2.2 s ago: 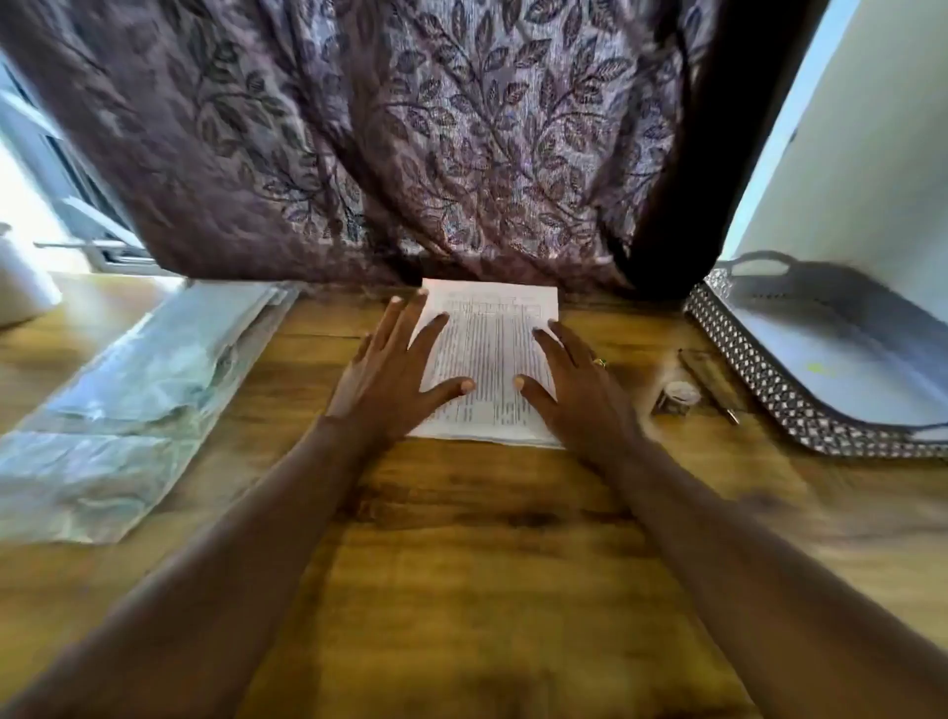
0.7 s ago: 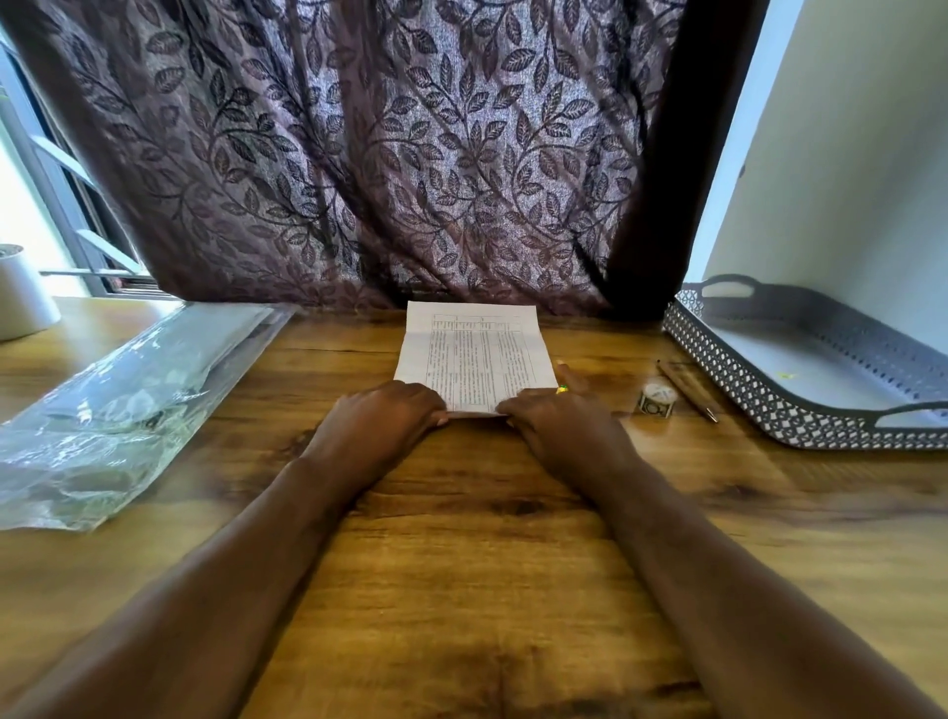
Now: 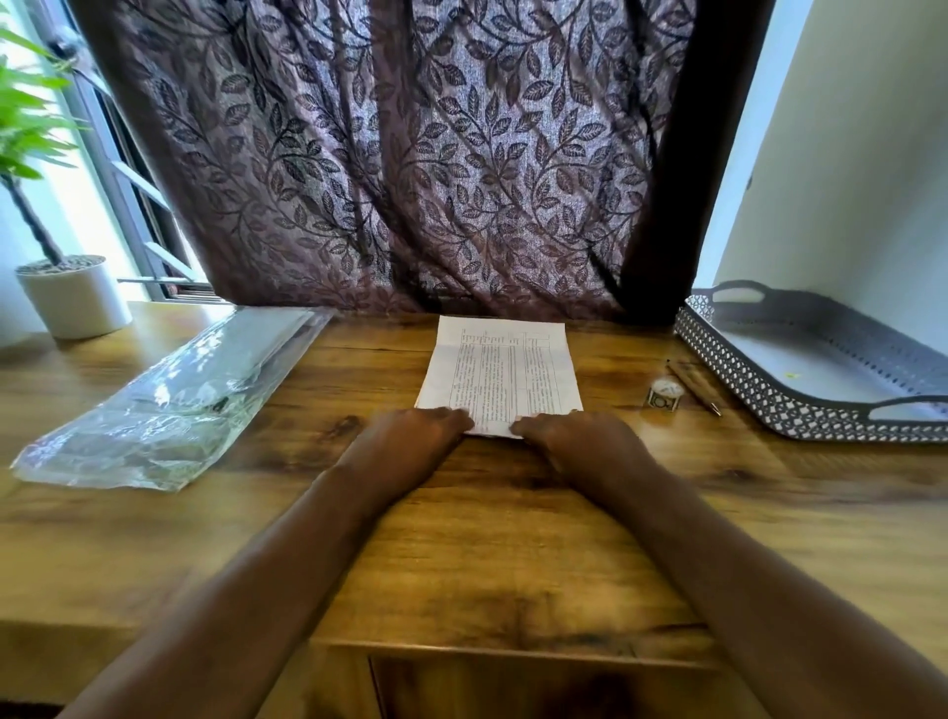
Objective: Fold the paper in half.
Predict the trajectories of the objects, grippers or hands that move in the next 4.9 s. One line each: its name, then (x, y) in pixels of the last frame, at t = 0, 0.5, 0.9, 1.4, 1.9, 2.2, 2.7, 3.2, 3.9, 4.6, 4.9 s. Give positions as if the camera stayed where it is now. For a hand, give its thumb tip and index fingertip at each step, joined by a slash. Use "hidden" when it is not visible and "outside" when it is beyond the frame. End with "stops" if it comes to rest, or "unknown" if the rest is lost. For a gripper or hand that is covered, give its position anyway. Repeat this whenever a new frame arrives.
white sheet printed with a table: (501, 377) (510, 428) (516, 446) (512, 446) (510, 446) (513, 434) (518, 421) (512, 434) (505, 435) (500, 434) (500, 430)
stack of printed papers: (498, 433) (510, 511) (528, 497) stops
left hand: (463, 437)/(480, 410) (451, 524)/(477, 490) (479, 440)/(480, 423) (450, 356)/(431, 332) (441, 361)/(430, 326) (440, 336)/(430, 309) (447, 330)/(453, 319) (429, 315)/(452, 329) (481, 334)/(478, 334) (455, 334)/(459, 333) (448, 333)/(452, 334)
right hand: (528, 441)/(503, 412) (568, 534)/(532, 501) (563, 445)/(551, 425) (568, 368)/(590, 346) (574, 371)/(594, 334) (578, 350)/(585, 339) (592, 335)/(580, 328) (598, 327)/(574, 340) (529, 346)/(522, 343) (563, 351)/(570, 363) (574, 349)/(572, 351)

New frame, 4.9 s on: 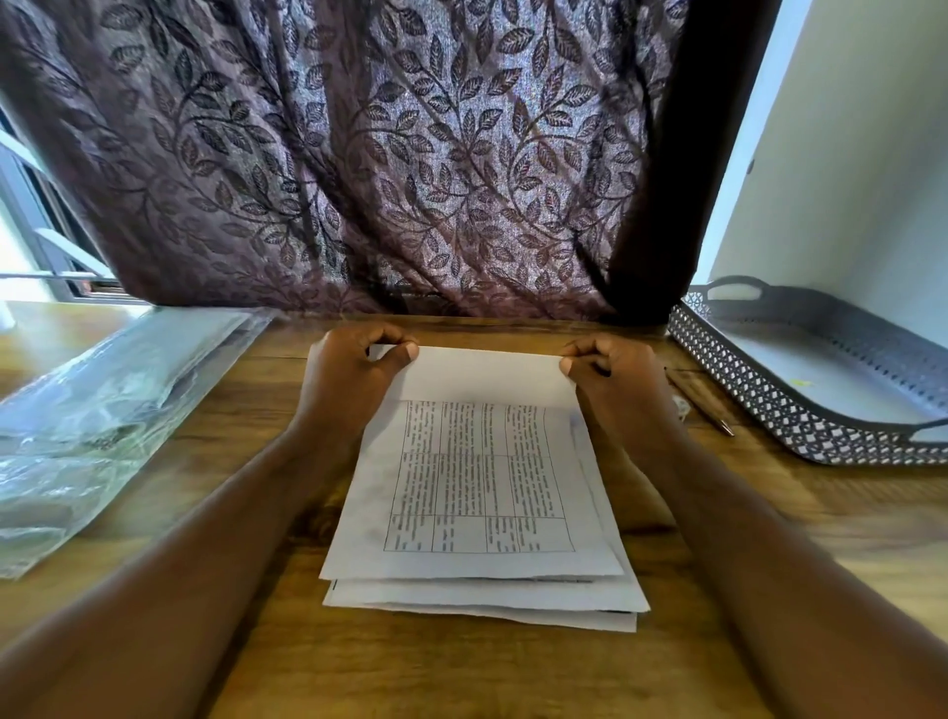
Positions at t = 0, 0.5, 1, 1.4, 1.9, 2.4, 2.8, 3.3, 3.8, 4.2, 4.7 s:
white sheet printed with a table: (474, 463) (456, 475) (476, 441) (493, 436) (517, 418) (491, 433) (484, 444) (484, 442) (489, 443) (499, 454) (491, 435)
left hand: (408, 342)/(413, 343) (476, 362)/(480, 367) (405, 329)/(407, 334) (388, 324)/(397, 335) (421, 349)/(429, 334) (416, 356)/(418, 341) (396, 354)/(406, 351) (414, 368)/(417, 350) (454, 358)/(456, 352) (464, 365)/(471, 365) (425, 354)/(430, 348)
right hand: (563, 360)/(561, 363) (525, 362)/(525, 361) (579, 343)/(575, 344) (587, 343)/(587, 337) (593, 343)/(581, 337) (581, 354)/(568, 335) (573, 371)/(558, 365) (565, 368)/(562, 361) (509, 372)/(503, 369) (515, 373)/(514, 389) (570, 369)/(555, 379)

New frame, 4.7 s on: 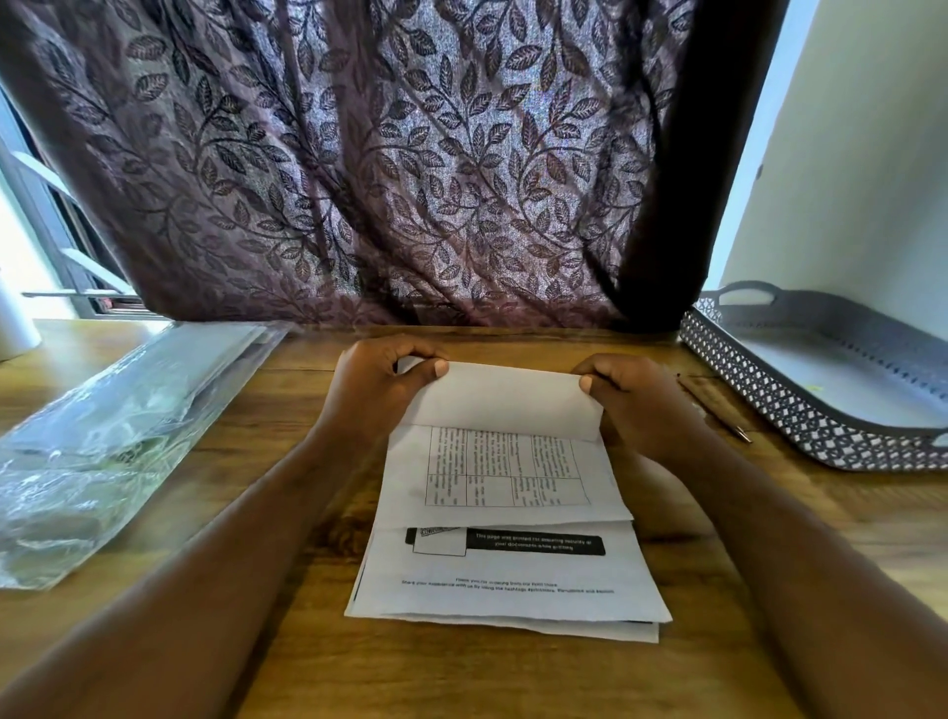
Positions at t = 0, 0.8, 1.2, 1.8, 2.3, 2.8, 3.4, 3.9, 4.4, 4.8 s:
white sheet printed with a table: (507, 445) (470, 464) (495, 432) (507, 412) (514, 385) (509, 391) (507, 400) (504, 410) (492, 405) (488, 389)
left hand: (440, 364)/(445, 359) (497, 375)/(501, 378) (439, 351)/(441, 354) (405, 336)/(411, 339) (430, 366)/(435, 350) (419, 340)/(434, 354) (447, 351)/(452, 347) (474, 355)/(477, 351) (423, 344)/(428, 339) (417, 335)/(413, 310)
right hand: (584, 377)/(569, 387) (527, 381)/(529, 379) (578, 356)/(580, 359) (592, 362)/(589, 359) (604, 358)/(595, 345) (605, 352)/(583, 357) (569, 356)/(575, 326) (529, 367)/(530, 383) (577, 363)/(568, 382) (573, 358)/(570, 362)

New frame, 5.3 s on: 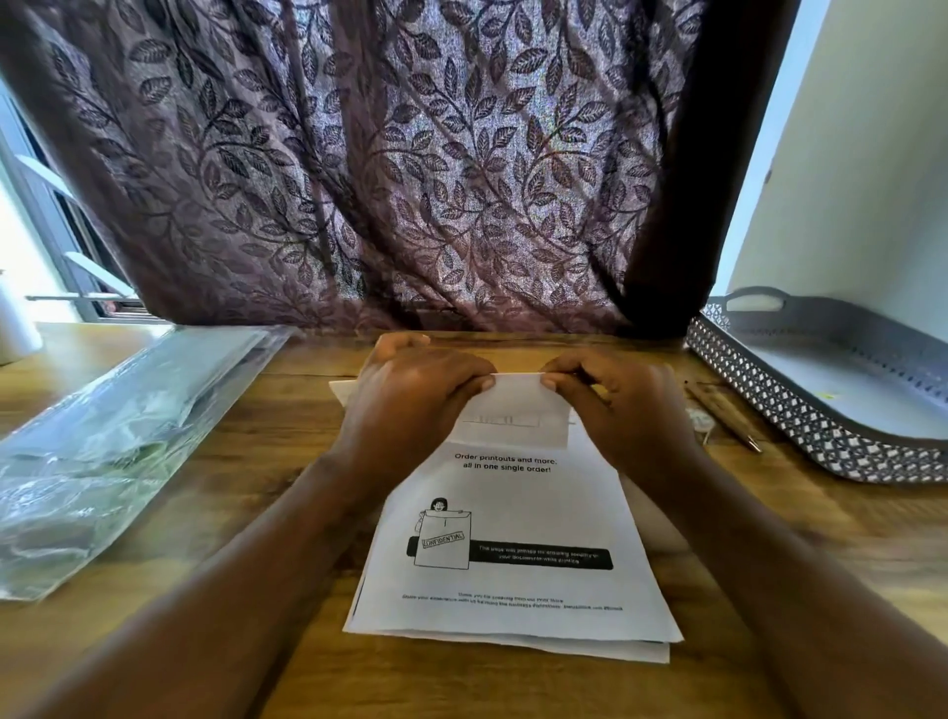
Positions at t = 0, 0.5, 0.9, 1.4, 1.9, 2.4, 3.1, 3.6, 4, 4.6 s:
white sheet printed with a table: (489, 409) (508, 393) (515, 389) (507, 350) (525, 359) (579, 338) (551, 346) (513, 338) (445, 345) (498, 336)
left hand: (484, 375)/(489, 375) (428, 336)/(428, 338) (425, 343)/(429, 332) (416, 363)/(432, 343) (434, 342)/(454, 347) (494, 374)/(490, 346) (474, 375)/(474, 342) (427, 337)/(436, 336) (501, 374)/(497, 344) (406, 328)/(426, 331)
right hand: (553, 372)/(546, 372) (609, 346)/(604, 346) (601, 363)/(599, 350) (598, 387)/(580, 357) (595, 366)/(588, 350) (546, 373)/(522, 359) (624, 334)/(595, 335) (608, 354)/(580, 359) (539, 371)/(520, 360) (585, 360)/(564, 351)

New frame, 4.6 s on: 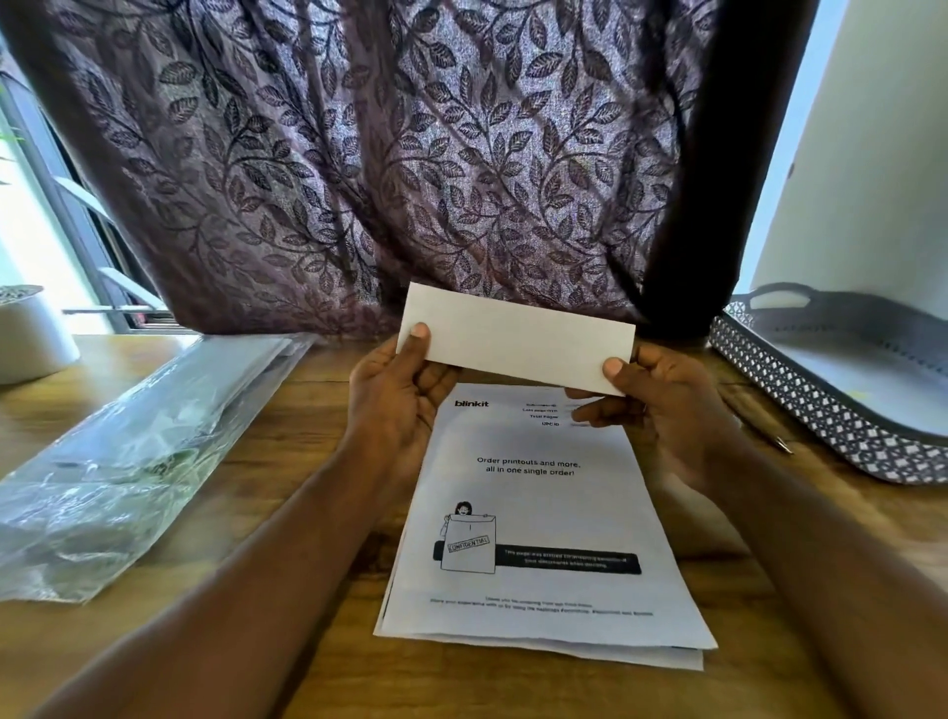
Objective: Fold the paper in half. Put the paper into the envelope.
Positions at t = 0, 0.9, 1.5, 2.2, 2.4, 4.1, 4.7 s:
white sheet printed with a table: (517, 340) (525, 433) (550, 426) stops
white envelope with yellow flap: hidden hidden hidden hidden (31, 451) (47, 444) (62, 444)
left hand: (428, 334)/(447, 336) (446, 404)/(428, 434) (349, 447)/(342, 415) outside outside/(18, 546) (34, 544)/(43, 523) (41, 545)/(41, 527)
right hand: (608, 362)/(585, 354) (607, 417)/(623, 410) (372, 455)/(385, 457) (7, 585)/(46, 510) (22, 578)/(14, 522) (83, 546)/(80, 477) (98, 539)/(96, 509)

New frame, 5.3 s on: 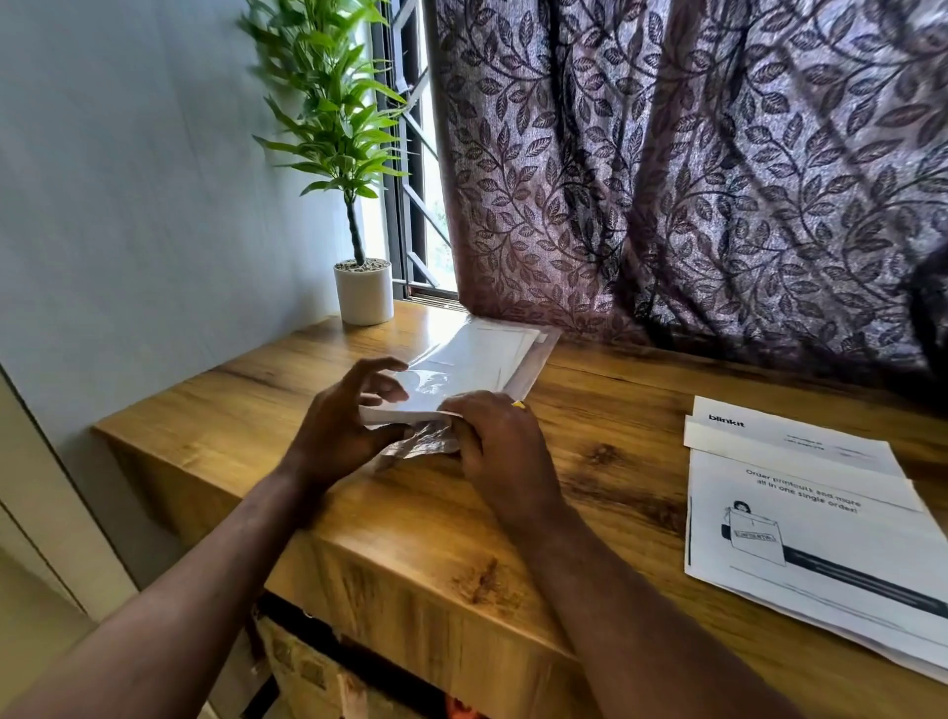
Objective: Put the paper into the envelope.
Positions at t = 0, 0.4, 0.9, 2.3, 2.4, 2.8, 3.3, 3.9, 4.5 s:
white envelope with yellow flap: (422, 409) (421, 420) (508, 298) (751, 450) (750, 452) (737, 444) (737, 449) (754, 443) (773, 468)
left hand: (417, 435)/(403, 368) (409, 415)/(414, 402) (415, 420)/(418, 391) (659, 414)/(664, 387) (656, 416)/(665, 389) (652, 399)/(645, 369) (642, 397)/(632, 345) (636, 387)/(623, 342) (819, 414)/(794, 412)
right hand: (454, 420)/(440, 402) (448, 448)/(444, 414) (537, 328)/(534, 329) (862, 426)/(867, 421) (866, 436)/(864, 423) (874, 465)/(867, 416) (881, 511)/(847, 441) (890, 459)/(877, 424) (888, 427)/(869, 428)

